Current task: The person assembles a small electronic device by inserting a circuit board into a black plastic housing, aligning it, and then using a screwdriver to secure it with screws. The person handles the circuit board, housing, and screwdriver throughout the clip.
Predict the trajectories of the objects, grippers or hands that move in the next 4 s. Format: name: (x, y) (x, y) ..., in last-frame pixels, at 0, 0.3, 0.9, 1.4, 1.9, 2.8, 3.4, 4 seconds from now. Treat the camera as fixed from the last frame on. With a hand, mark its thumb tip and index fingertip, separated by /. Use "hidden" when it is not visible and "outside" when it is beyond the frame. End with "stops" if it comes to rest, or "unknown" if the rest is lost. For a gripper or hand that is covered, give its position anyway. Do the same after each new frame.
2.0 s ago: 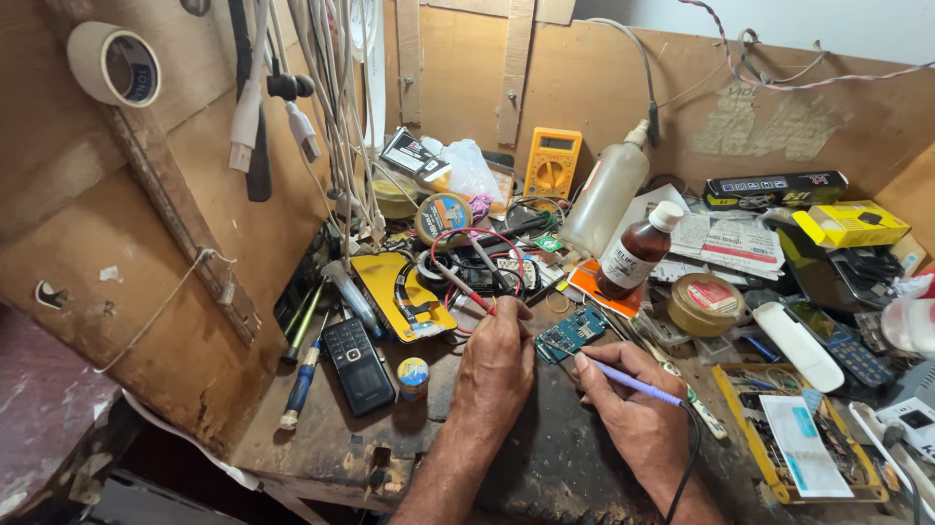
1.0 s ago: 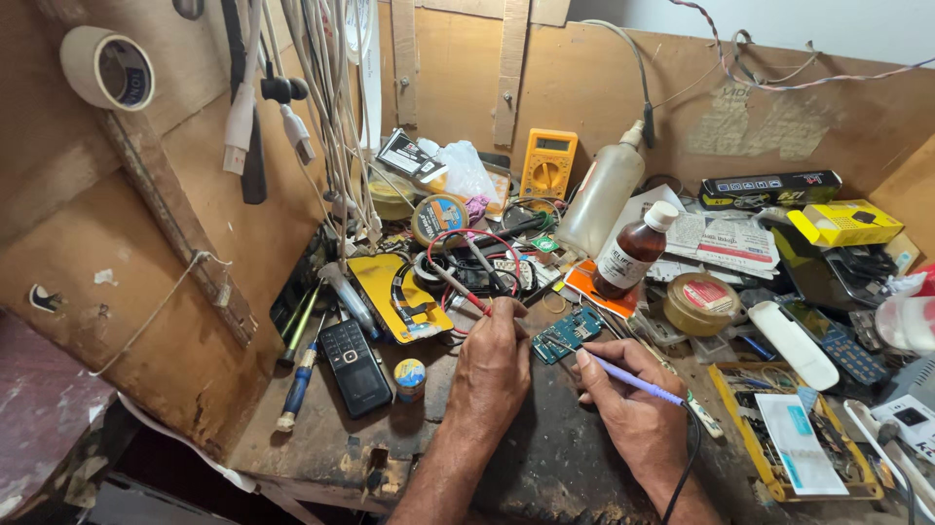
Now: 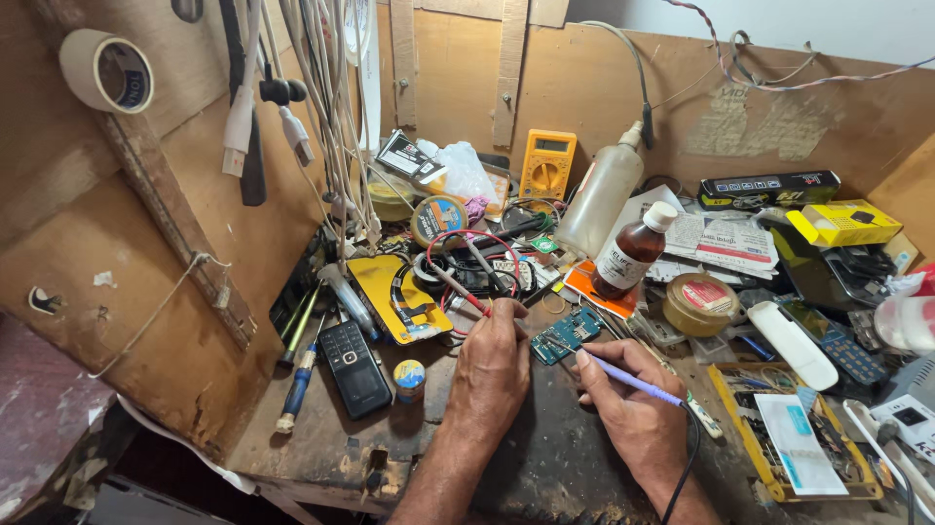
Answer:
purple-handled soldering iron: (630, 379) (606, 398) (557, 387) (527, 359) (496, 334) (460, 351) (464, 347) (766, 498)
left hand: (524, 339)/(521, 314) (503, 344)/(500, 320) (463, 340)/(457, 315) (445, 317)/(439, 292) (426, 305)/(419, 280) (393, 318)/(383, 294) (377, 303)/(377, 285) (464, 355)/(464, 334)
right hand: (584, 359)/(584, 353) (562, 372)/(561, 368) (518, 365)/(519, 362) (495, 339)/(497, 337) (471, 324)/(474, 321) (444, 335)/(452, 328) (449, 324)/(462, 315) (726, 447)/(744, 434)

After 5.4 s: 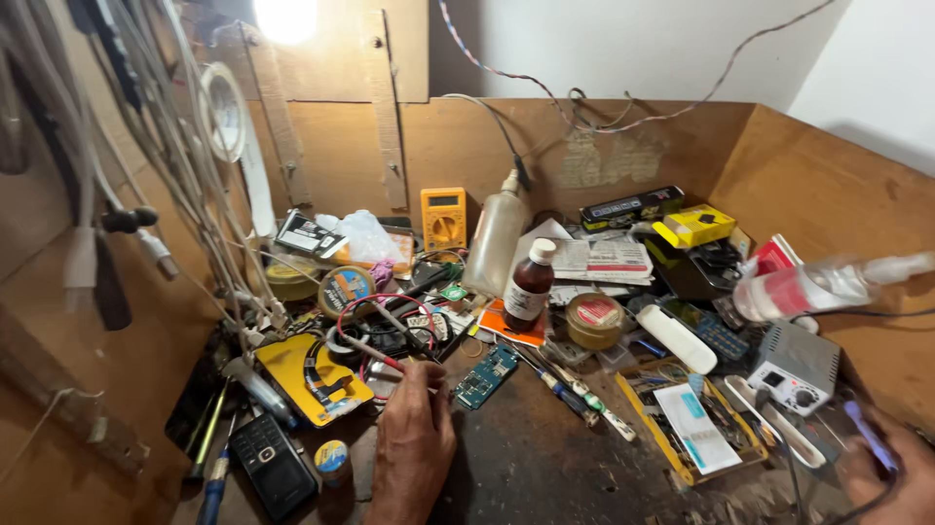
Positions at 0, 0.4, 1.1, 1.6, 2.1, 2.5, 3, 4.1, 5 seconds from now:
purple-handled soldering iron: (868, 435) (849, 420) hidden hidden hidden hidden hidden hidden hidden
left hand: (443, 389)/(436, 379) (438, 397)/(431, 386) (470, 381)/(468, 371) (487, 347)/(471, 317) (453, 333)/(456, 312) (455, 345)/(448, 306) (441, 344)/(448, 317) (459, 325)/(453, 319) (430, 336)/(446, 344)
right hand: (837, 431)/(848, 413) (743, 424)/(750, 409) (529, 398)/(530, 396) (533, 397)/(537, 395) (542, 401)/(541, 399) stops

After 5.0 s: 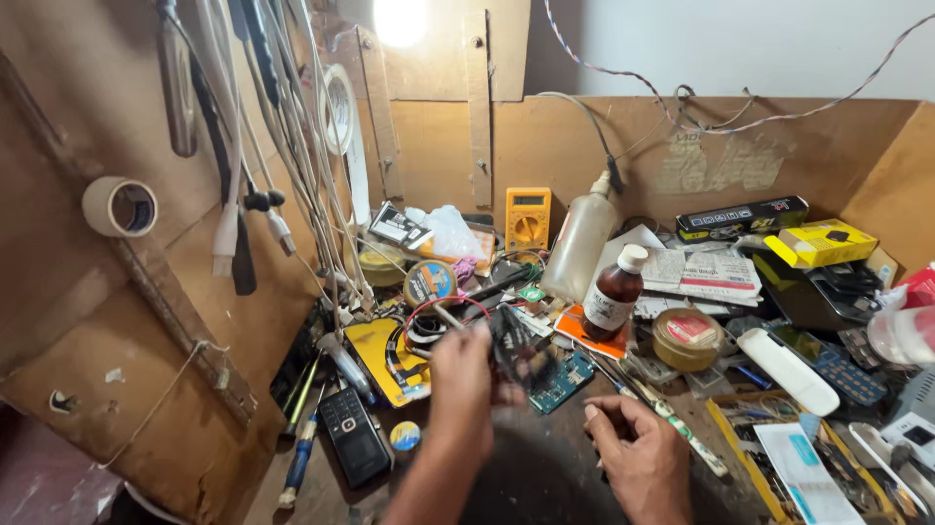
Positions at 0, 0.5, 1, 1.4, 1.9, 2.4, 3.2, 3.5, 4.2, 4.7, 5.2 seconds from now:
teal phone circuit board: (562, 382) (562, 382) (570, 368) (579, 376) (592, 378) (586, 391) (549, 400) (556, 407) (548, 401) (551, 398) (550, 390)
black plastic phone housing: (517, 347) (506, 422) (497, 427) (488, 426) (505, 434) (537, 431) (531, 421) (540, 425) (531, 415) (535, 410) (531, 400)
left hand: (481, 328)/(496, 337) (488, 386)/(491, 376) (475, 390)/(479, 374) (474, 391)/(478, 377) (489, 392)/(494, 375) (520, 383)/(520, 369) (513, 387)/(510, 367) (533, 384)/(515, 369) (537, 387)/(514, 363) (534, 384)/(515, 361) (505, 367)/(529, 367)
right hand: (591, 411)/(590, 410) (593, 407)/(595, 407) (533, 369)/(610, 364) (563, 404)/(607, 381) (597, 387)/(610, 391) (583, 400)/(592, 387) (538, 432)/(542, 395) (605, 386)/(594, 378) (581, 407)/(579, 389) (584, 412)/(591, 382) (579, 422)/(587, 400)

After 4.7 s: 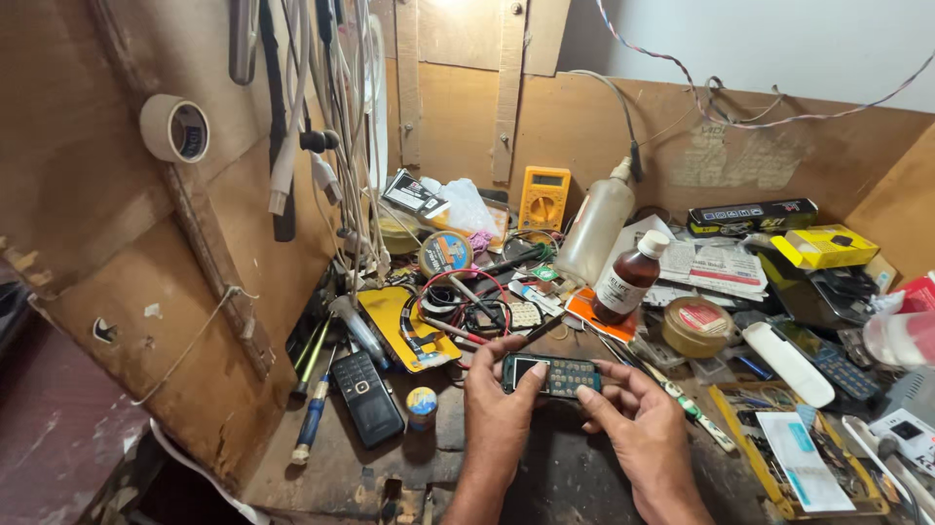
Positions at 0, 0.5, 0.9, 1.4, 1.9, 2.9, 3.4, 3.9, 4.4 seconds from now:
teal phone circuit board: (552, 378) (553, 369) (540, 386) (544, 385) (541, 382) (568, 390) (539, 375) stops
black plastic phone housing: (552, 384) (553, 373) (546, 378) (584, 367) (607, 363) stops
left hand: (541, 362)/(522, 339) (514, 344)/(535, 346) (512, 354)/(517, 333) (519, 350)/(522, 331) (527, 360)/(519, 343) (549, 330)/(536, 330) (524, 359)/(512, 343) (525, 370)/(511, 349) (542, 386)/(513, 346)
right hand: (585, 392)/(593, 365) (582, 401)/(592, 381) (564, 404)/(580, 369) (582, 390)/(618, 358) (535, 415)/(558, 358) (552, 410)/(573, 364) (661, 384)/(675, 369) (806, 368)/(816, 364) (598, 390)/(618, 363)

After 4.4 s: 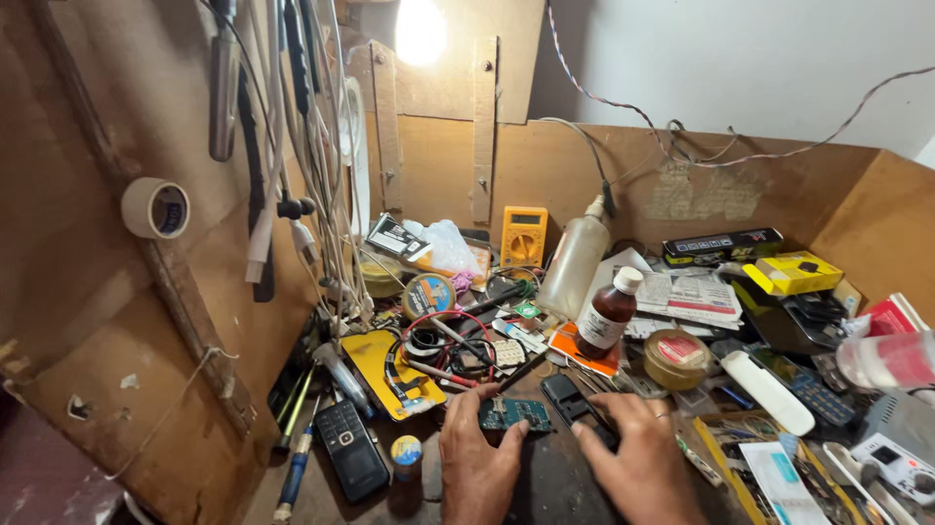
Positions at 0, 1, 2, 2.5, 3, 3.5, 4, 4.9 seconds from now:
teal phone circuit board: (516, 416) (509, 414) (492, 390) (540, 416) (538, 441) (538, 441) (538, 441) (553, 419)
black plastic phone housing: (579, 410) (596, 424) stops
left hand: (522, 425)/(492, 385) (513, 428)/(495, 387) (499, 396)/(469, 377) (544, 434)/(522, 410) (502, 378)/(512, 369) (476, 366)/(479, 359) (484, 355)/(483, 350) (558, 428)/(528, 392)
right hand: (579, 425)/(597, 397) (684, 440)/(689, 427) (688, 441)/(693, 416) (640, 437)/(649, 420) (610, 429)/(620, 409) (607, 397)/(620, 388) (609, 399)/(623, 389) (618, 406)/(631, 399)

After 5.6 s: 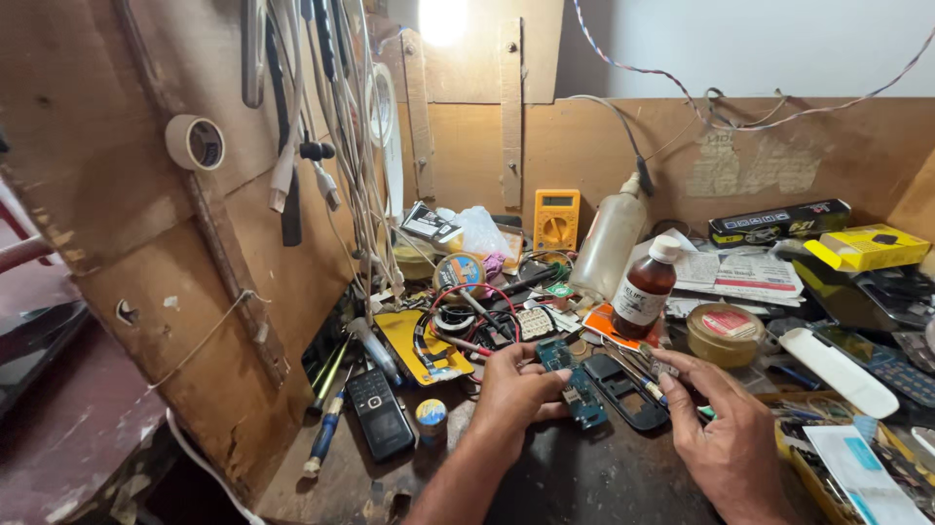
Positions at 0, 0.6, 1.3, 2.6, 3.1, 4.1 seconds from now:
teal phone circuit board: (571, 384) (581, 392) (585, 376) (568, 359) (526, 353) (568, 365)
small metal shield plate: (662, 367) (665, 368) (671, 368) (671, 374) (670, 378) (609, 379)
left hand: (565, 370)/(555, 353) (577, 380)/(560, 349) (567, 383)/(578, 366) (557, 370)/(575, 351) (533, 363)/(561, 340) (566, 382)/(575, 348)
right hand: (662, 379)/(662, 351) (667, 383)/(671, 348) (673, 378)/(681, 343) (679, 379)/(673, 350) (675, 383)/(669, 356) (622, 378)/(614, 367)

